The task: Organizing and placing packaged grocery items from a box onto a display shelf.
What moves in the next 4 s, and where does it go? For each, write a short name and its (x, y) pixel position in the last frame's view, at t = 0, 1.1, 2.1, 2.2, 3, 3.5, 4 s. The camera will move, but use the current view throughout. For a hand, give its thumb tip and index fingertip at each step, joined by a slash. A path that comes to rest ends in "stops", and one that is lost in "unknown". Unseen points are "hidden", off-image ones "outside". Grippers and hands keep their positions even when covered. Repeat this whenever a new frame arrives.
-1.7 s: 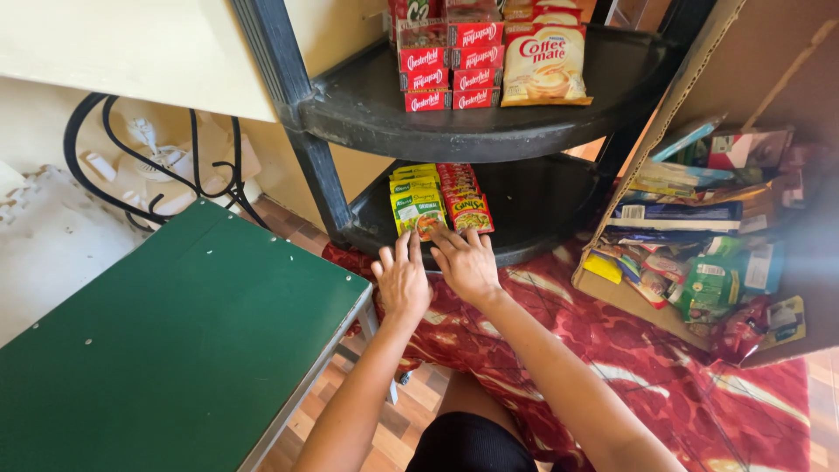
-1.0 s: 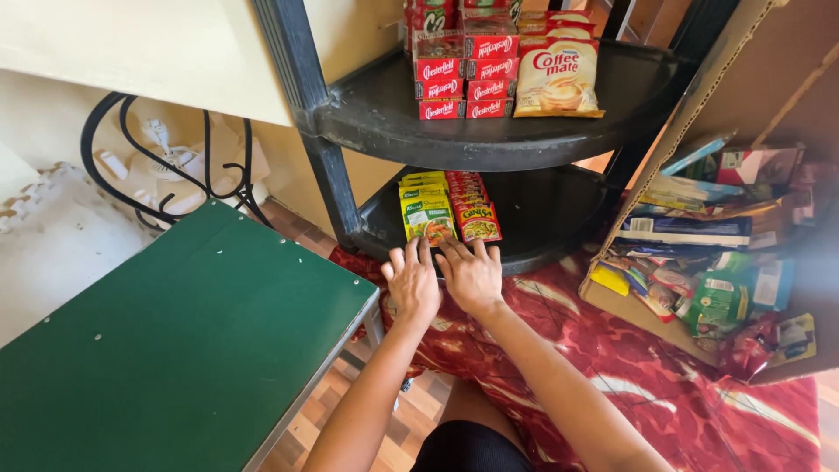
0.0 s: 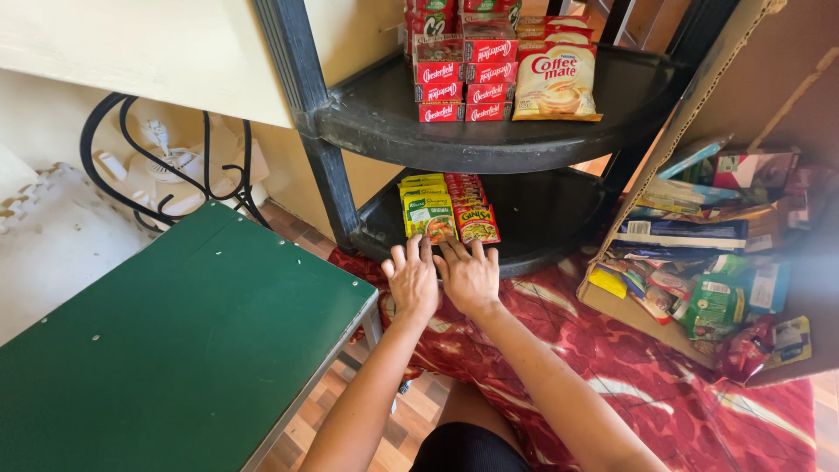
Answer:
dark blue Oreo pack: (682, 235) (682, 235) (682, 235) (682, 235) (696, 207) (728, 213) (762, 217)
green pouch: (713, 305) (713, 305) (713, 305) (713, 305) (684, 287) (697, 286) (728, 294)
left hand: (428, 261)/(423, 237) (600, 301)/(598, 275) (615, 304)/(625, 274) (617, 304)/(628, 276) (652, 263)/(653, 230) (644, 289)/(653, 247) (696, 344)/(704, 290)
right hand: (438, 258)/(442, 240) (613, 287)/(615, 269) (646, 302)/(678, 259) (653, 298)/(682, 257) (683, 304)/(720, 271) (690, 299)/(723, 263) (702, 289)/(703, 267)

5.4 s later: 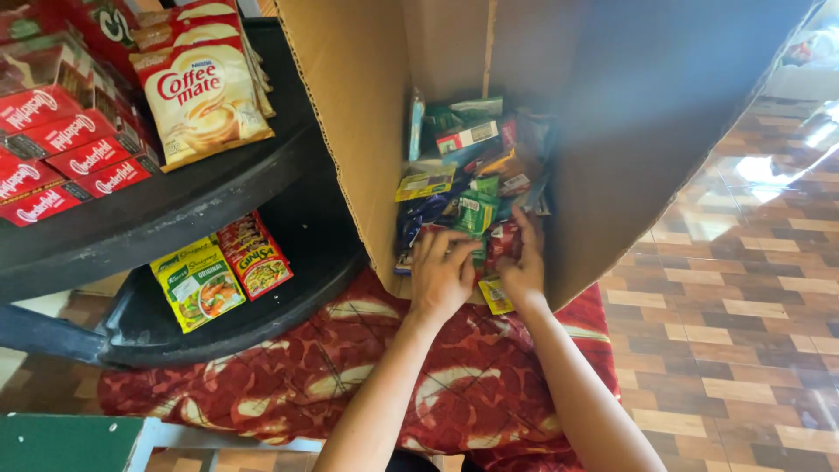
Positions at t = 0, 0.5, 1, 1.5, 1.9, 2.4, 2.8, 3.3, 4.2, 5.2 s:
yellow Knorr seasoning packet: (425, 184) (425, 184) (425, 184) (425, 184) (425, 184) (428, 183) (478, 236) (460, 235) (470, 257) (472, 257)
yellow Knorr seasoning packet: (496, 295) (496, 295) (496, 295) (505, 255) (506, 241) (490, 240) hidden hidden hidden hidden
green pouch: (476, 210) (476, 223) (486, 234) (489, 216) (489, 204) stops
red snack pouch: (505, 243) (533, 238) stops
left hand: (467, 261)/(477, 245) (471, 277)/(475, 254) (509, 307)/(490, 264) (488, 254)/(493, 245) (480, 248)/(494, 226) (440, 217)/(428, 181) (468, 258)/(479, 245) (457, 253)/(456, 248) (473, 257)/(484, 265) (480, 256)/(483, 255)
right hand: (507, 260)/(517, 207) (475, 284)/(461, 265) (521, 252)/(507, 223) (516, 248)/(506, 230) (497, 260)/(488, 244) (486, 267)/(475, 244) (486, 257)/(482, 247) (482, 252)/(497, 233) (496, 245)/(481, 250) (489, 250)/(485, 249)

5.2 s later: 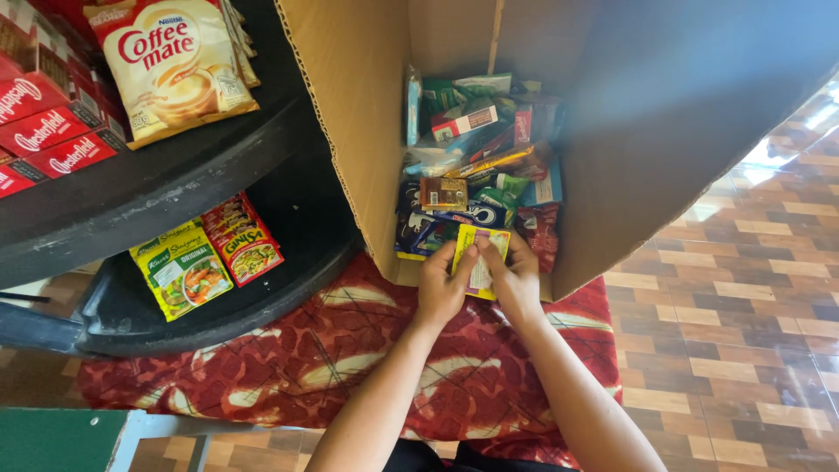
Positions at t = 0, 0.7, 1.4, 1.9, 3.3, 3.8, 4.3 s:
yellow Knorr seasoning packet: (480, 261) (471, 279) (457, 313) (458, 314) (467, 313) (469, 317) (464, 296)
left hand: (476, 250)/(478, 248) (445, 266)/(445, 286) (425, 292)/(448, 305) (448, 310)/(437, 316) (452, 298)/(457, 299) (446, 294)/(455, 304) (439, 297)/(438, 290)
right hand: (484, 242)/(481, 241) (497, 252)/(479, 255) (490, 289)/(474, 307) (465, 305)/(461, 312) (490, 294)/(477, 299) (499, 291)/(479, 300) (488, 296)/(486, 290)

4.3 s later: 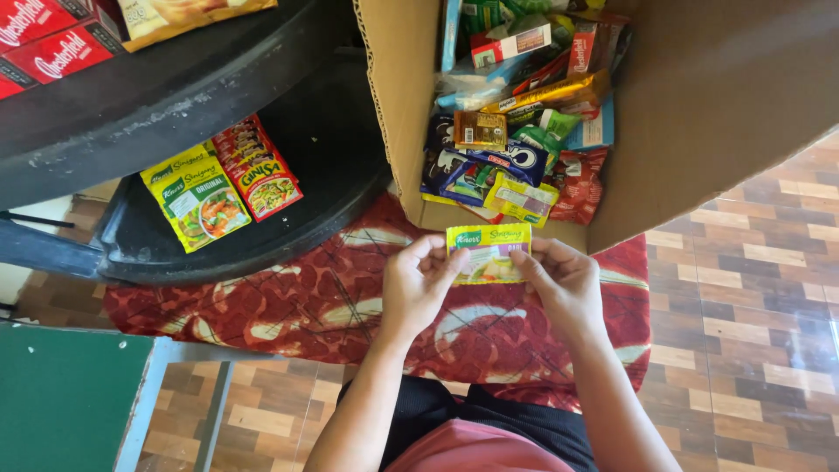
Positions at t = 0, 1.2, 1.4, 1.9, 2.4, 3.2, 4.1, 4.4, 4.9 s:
yellow Knorr seasoning packet: (489, 254) (225, 259) (212, 251) (210, 248) (194, 250) (192, 237) (210, 224) (201, 230) (199, 232)
left hand: (465, 254)/(463, 246) (216, 280)/(206, 269) (198, 274)/(192, 261) (198, 269)/(197, 258) (216, 285)/(197, 266) (210, 266)/(194, 251) (169, 209)/(179, 215) (181, 236)/(161, 223) (190, 255)/(175, 239)
right hand: (518, 255)/(515, 249) (256, 268)/(246, 253) (242, 258)/(233, 243) (238, 252)/(229, 238) (227, 263)/(224, 250) (222, 253)/(217, 237) stops

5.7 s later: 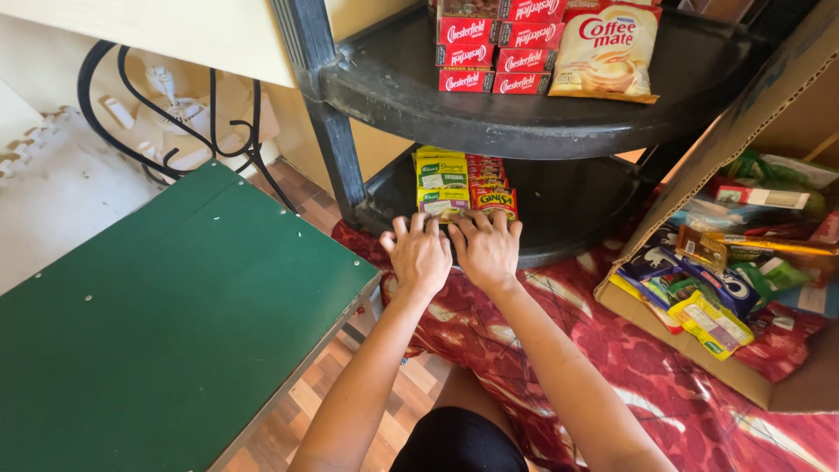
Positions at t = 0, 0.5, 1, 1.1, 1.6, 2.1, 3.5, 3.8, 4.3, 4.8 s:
left hand: (442, 237)/(434, 220) (445, 235)/(441, 215) (448, 233)/(445, 216) (447, 233)/(444, 217) (430, 216)/(411, 191) (419, 215)/(402, 188) (463, 239)/(455, 210) (502, 252)/(503, 221) (490, 234)/(487, 210) (440, 224)/(431, 213)
right hand: (453, 227)/(456, 220) (496, 219)/(494, 193) (488, 225)/(492, 197) (484, 225)/(491, 199) (490, 191)/(498, 170) (494, 169)/(500, 170) (476, 229)/(474, 210) (512, 242)/(509, 225) (525, 244)/(521, 225) (467, 240)/(463, 221)

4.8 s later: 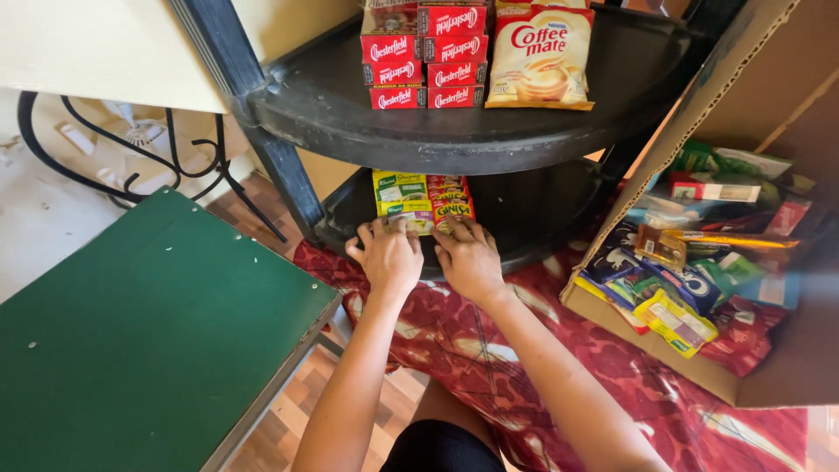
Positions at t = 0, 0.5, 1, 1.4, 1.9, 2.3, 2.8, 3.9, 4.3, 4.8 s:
yellow Knorr seasoning packet: (675, 323) (675, 323) (675, 323) (675, 323) (675, 323) (679, 327) (668, 319) (683, 322) (663, 339) (570, 314)
left hand: (411, 235)/(401, 224) (386, 189)/(358, 174) (386, 183)/(372, 177) (379, 186)/(357, 170) (559, 269)/(554, 244) (666, 314)/(675, 303) (644, 331)/(651, 303) (662, 331)/(683, 304) (653, 317)/(645, 314) (559, 291)/(553, 306)
right hand: (439, 250)/(435, 231) (409, 257)/(412, 234) (407, 259)/(410, 232) (428, 240)/(430, 212) (598, 282)/(593, 262) (703, 351)/(702, 333) (685, 351)/(688, 332) (691, 342)/(697, 334) (684, 339)/(684, 325) (604, 307)/(579, 315)

